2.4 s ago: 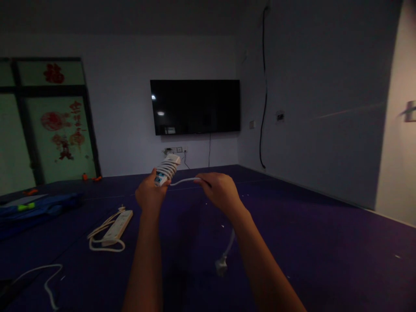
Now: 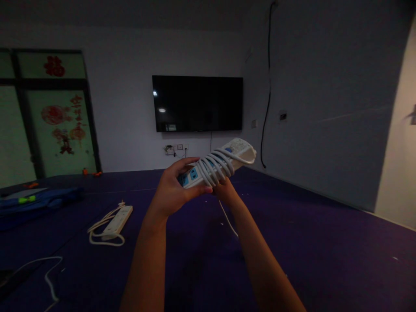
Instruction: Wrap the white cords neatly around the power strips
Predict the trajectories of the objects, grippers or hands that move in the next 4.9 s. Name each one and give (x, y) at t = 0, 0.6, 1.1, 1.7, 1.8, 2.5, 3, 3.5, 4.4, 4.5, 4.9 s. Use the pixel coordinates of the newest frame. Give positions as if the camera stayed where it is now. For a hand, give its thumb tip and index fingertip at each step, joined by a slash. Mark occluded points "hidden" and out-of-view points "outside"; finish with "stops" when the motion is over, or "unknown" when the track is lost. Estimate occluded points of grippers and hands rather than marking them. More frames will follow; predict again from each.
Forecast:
white power strip with blue sockets: (216, 166) (175, 151) (180, 146) (204, 166) (206, 168) (211, 191) (234, 240) (237, 249) (228, 189) (220, 175) (194, 154)
left hand: (212, 189)/(201, 160) (181, 163)/(165, 155) (186, 162)/(167, 152) (199, 173)/(194, 164) (201, 176)/(196, 167) (216, 210)/(210, 192) (224, 257)/(213, 229) (212, 272)/(204, 238) (214, 216)/(201, 161) (210, 201)/(192, 155) (194, 173)/(171, 151)
right hand: (204, 175)/(201, 189) (199, 176)/(201, 186) (204, 172)/(209, 182) (209, 177)/(210, 178) (211, 179)/(210, 179) (213, 194)/(218, 188) (228, 225)/(223, 209) (219, 219)/(210, 207) unknown

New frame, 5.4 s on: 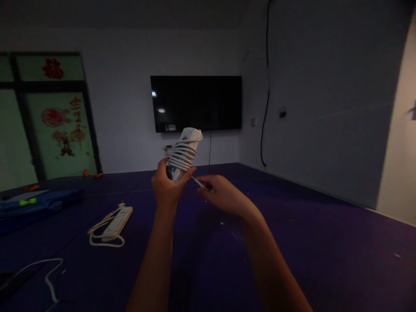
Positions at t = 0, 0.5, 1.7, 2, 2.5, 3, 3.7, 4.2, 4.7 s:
white power strip with blue sockets: (184, 153) (197, 158) (199, 159) (197, 165) (191, 171) (203, 171) (252, 204) (249, 207) (250, 209)
left hand: (192, 169)/(172, 159) (187, 170)/(184, 160) (204, 170)/(193, 165) (209, 175)/(198, 171) (206, 178)/(200, 180) (203, 175)/(190, 176) (164, 166)/(158, 167) (166, 165)/(161, 167) (165, 165)/(158, 164)
right hand: (199, 192)/(199, 196) (194, 177)/(199, 190) (201, 170)/(204, 176) (199, 183)/(208, 183) (205, 192)/(208, 177) (209, 190)/(212, 185) (258, 213)/(266, 208) (257, 214)/(263, 209) (261, 204)/(269, 208)

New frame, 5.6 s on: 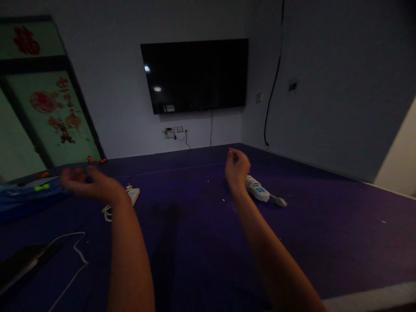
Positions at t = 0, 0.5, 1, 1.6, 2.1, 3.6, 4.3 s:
plain white power strip: (131, 198) (131, 198) (137, 199) (211, 210) (207, 207) (209, 226) (209, 229)
right hand: (233, 154)/(231, 152) (220, 198)/(217, 197) (219, 202)/(217, 208) (216, 203)/(214, 199) (202, 219)/(200, 204) (200, 235)/(193, 219) (201, 219)/(198, 219)

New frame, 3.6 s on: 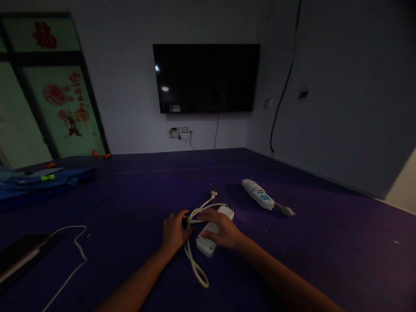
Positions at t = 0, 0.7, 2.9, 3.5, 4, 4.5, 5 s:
plain white power strip: (215, 231) (216, 234) (220, 234) (223, 234) (223, 235) stops
left hand: (191, 227)/(189, 213) (193, 219)/(193, 209) unknown
right hand: (201, 238)/(195, 221) (203, 222)/(200, 222) (196, 226)/(188, 220) (195, 233)/(189, 226) (195, 235)/(193, 231) (206, 215)/(200, 206) (208, 212)/(200, 205)

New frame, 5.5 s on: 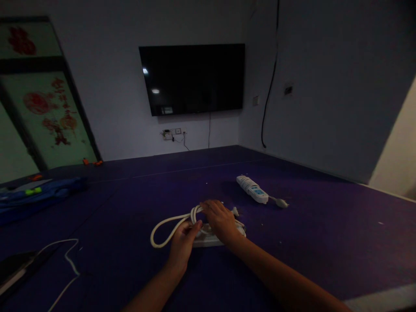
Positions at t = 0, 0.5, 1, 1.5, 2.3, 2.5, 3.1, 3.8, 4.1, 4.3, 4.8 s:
left hand: (201, 222)/(202, 227) (199, 219)/(199, 223) (198, 217)/(199, 224) (197, 216)/(198, 223) (198, 221)/(198, 224) (201, 222)/(200, 226) (200, 220)/(201, 226) (196, 215)/(197, 224) (194, 215)/(196, 223) (190, 216)/(193, 223) (187, 214)/(190, 221)
right hand: (205, 212)/(199, 206) (208, 209)/(201, 206) (211, 206)/(205, 205) (219, 199)/(213, 197) (202, 215)/(198, 203) (204, 212)/(200, 204) (207, 210)/(201, 203) (218, 200)/(209, 196) (219, 197)/(211, 195) (227, 188)/(224, 193) (218, 194)/(217, 192)

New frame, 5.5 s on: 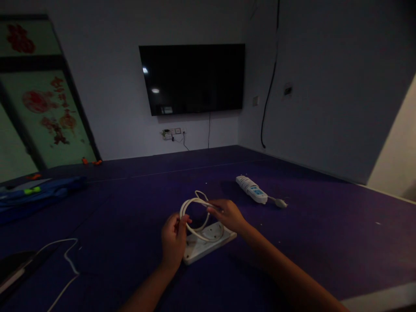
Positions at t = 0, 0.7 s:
plain white power strip: (209, 242) (195, 247)
left hand: (188, 217)/(190, 222) (176, 224)/(183, 214)
right hand: (208, 208)/(207, 210) (209, 215)/(205, 219)

